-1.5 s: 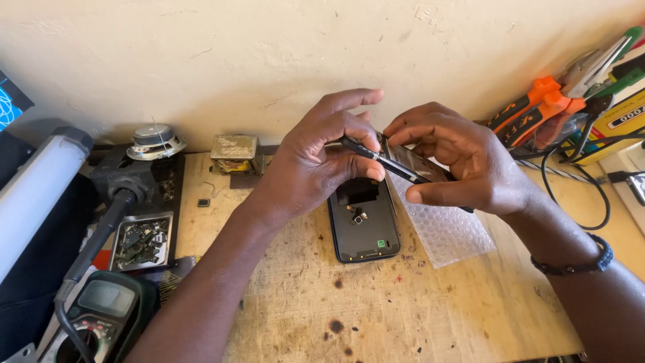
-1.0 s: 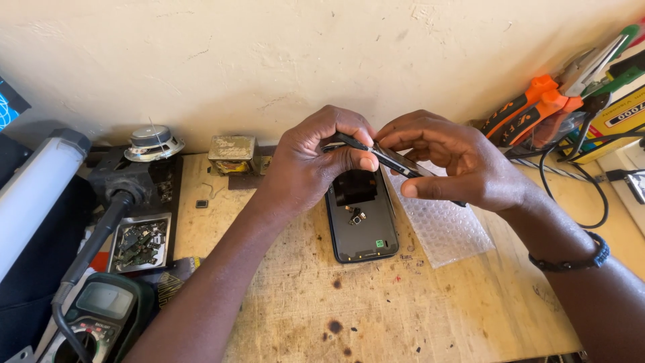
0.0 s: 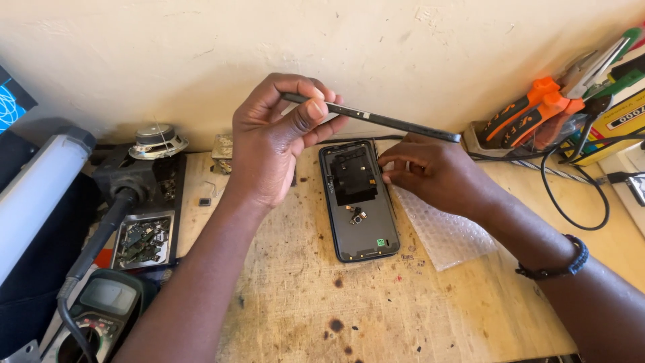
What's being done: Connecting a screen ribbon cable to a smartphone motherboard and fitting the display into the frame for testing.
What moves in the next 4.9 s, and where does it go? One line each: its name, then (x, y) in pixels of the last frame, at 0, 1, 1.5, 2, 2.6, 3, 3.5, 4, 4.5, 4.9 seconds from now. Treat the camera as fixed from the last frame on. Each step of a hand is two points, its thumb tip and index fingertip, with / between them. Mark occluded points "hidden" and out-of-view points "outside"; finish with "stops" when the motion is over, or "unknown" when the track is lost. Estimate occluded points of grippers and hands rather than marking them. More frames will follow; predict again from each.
black smartphone without back cover: (371, 118) (381, 127) (374, 125) (398, 157) (397, 159) (398, 160) (399, 162) (403, 160) stops
metal tweezers: hidden (391, 172) (427, 143) (507, 71) (461, 120) (474, 108) (473, 107) (476, 103) (479, 97) (469, 96)
bubble wrap sleeve: (440, 220) (458, 240) (457, 225) stops
left hand: (323, 106)/(318, 101) (339, 117)/(333, 114) (331, 110)/(324, 110) (370, 142)/(364, 136) (366, 131)/(368, 139) (370, 130)/(368, 140) (375, 131)/(370, 138) (379, 124)/(376, 138) (393, 108)/(383, 130) (386, 110)/(378, 133)
right hand: (384, 176)/(380, 164) (389, 179)/(416, 195) (425, 163)/(428, 160) (478, 87)/(490, 82) (421, 143)/(439, 128) (422, 145)/(438, 127) (423, 144)/(438, 126) (427, 140)/(442, 122) (433, 130)/(446, 113) (431, 131)/(441, 112)

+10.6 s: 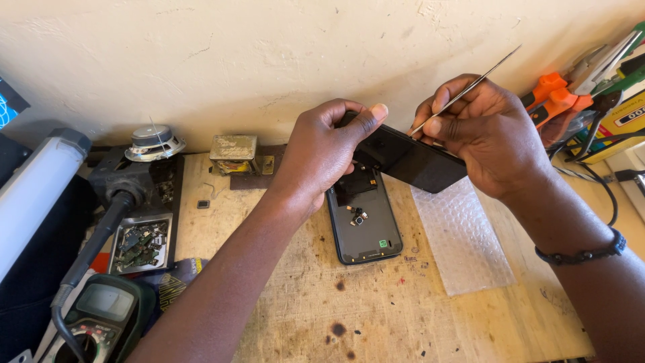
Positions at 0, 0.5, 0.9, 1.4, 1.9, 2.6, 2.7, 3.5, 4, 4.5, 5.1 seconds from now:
black smartphone without back cover: (401, 157) (407, 156) (397, 145) (395, 146) (392, 145) (394, 142) (393, 142) (383, 159) (380, 165) stops
metal tweezers: (466, 90) (511, 97) (480, 127) (485, 120) (482, 117) (484, 119) (483, 119) (480, 133) (476, 142) (466, 112) hidden
left hand: (382, 108)/(376, 129) (375, 103)/(374, 125) (362, 97)/(366, 115) (355, 100)/(358, 106) (356, 97)/(361, 109) (355, 86)/(360, 115) (354, 87)/(360, 114) (346, 109)/(350, 126) (351, 111)/(357, 128) (341, 101)/(345, 117) (329, 91)/(332, 110)
right hand: (429, 128)/(442, 106) (459, 105)/(435, 87) (426, 123)/(420, 114) (432, 116)/(428, 111) (429, 118)/(427, 112) (432, 117)/(433, 108) (432, 116)/(432, 109) (446, 162)/(424, 112) (440, 172)/(417, 125) (424, 121)/(417, 117) (443, 186)/(463, 191)

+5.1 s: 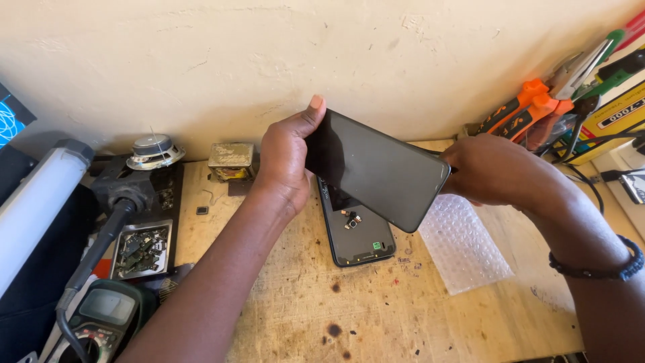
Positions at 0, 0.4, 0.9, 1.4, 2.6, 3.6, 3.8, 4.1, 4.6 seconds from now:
black smartphone without back cover: (373, 168) (381, 162) (400, 162) (399, 168) (389, 170) (391, 204) stops
left hand: (323, 99)/(326, 118) (328, 94)/(323, 134) (354, 101)/(360, 94) (360, 109)/(378, 98) (364, 123)/(357, 78) (385, 135)/(394, 110) (386, 136)/(396, 111) stops
right hand: (436, 189)/(455, 193) (436, 147)/(388, 143) (406, 157)/(384, 153) (378, 189)/(397, 140) (377, 189)/(380, 135) (400, 166)/(395, 168) (398, 169)/(395, 170) (398, 170)/(394, 172) (401, 172)/(402, 175)

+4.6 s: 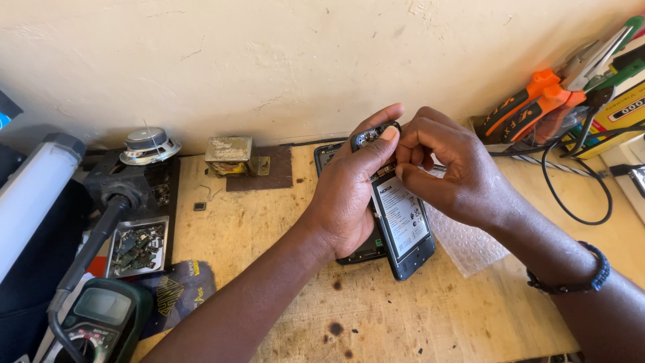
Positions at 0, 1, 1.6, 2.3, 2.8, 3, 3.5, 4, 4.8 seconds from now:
black smartphone without back cover: (396, 204) (380, 182) stops
left hand: (392, 130)/(403, 105) (365, 115)/(381, 92) (362, 115)/(377, 93) (362, 118)/(373, 91) (360, 117)/(373, 93) (359, 116)/(374, 93) (359, 115)/(372, 93) (359, 114)/(373, 96) (357, 117)/(366, 106)
right hand: (404, 167)/(404, 171) (389, 154)/(392, 152) (398, 141)/(399, 149) (406, 131)/(406, 140) (406, 132)/(404, 140) (405, 134)/(402, 141) (402, 137)/(401, 145) (387, 157)/(380, 143) (394, 158)/(373, 148)

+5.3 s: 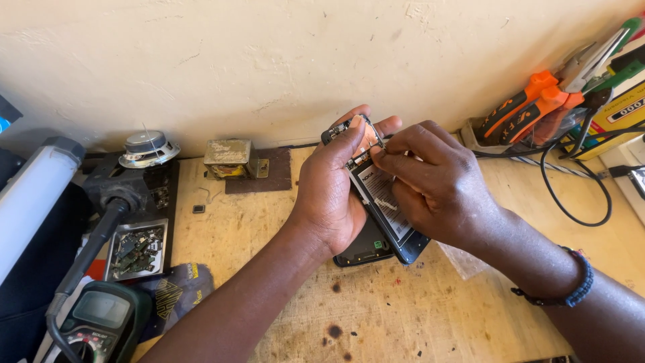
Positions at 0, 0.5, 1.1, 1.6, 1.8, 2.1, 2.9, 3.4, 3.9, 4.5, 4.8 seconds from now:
black smartphone without back cover: (377, 189) (367, 176) (416, 150) (405, 153) (402, 151) (399, 150) (396, 146) (381, 135) (373, 132) (353, 116) (349, 117)
black charging cable: (545, 179) (545, 179) (545, 179) (552, 185) (541, 207) (510, 211) (493, 207) (469, 204) (493, 230) (437, 159) (459, 210)
left hand: (359, 122)/(367, 112) (342, 111)/(344, 91) (389, 132)/(375, 126) (371, 125)/(366, 129) (368, 124)/(362, 130) (367, 116)/(360, 125) (367, 112)/(358, 124) (345, 105)/(340, 117) (333, 101)/(324, 126) (306, 85)/(305, 100) (304, 85)/(301, 101)
right hand: (400, 162)/(375, 159) (379, 224)/(367, 137) (452, 148)/(411, 144) (529, 153)/(552, 175) (499, 178)/(525, 191) (483, 183)/(486, 175) (497, 207)/(486, 198) (468, 178)/(464, 185) (479, 217)/(489, 217) (453, 131)/(446, 120) (486, 208)/(457, 216)

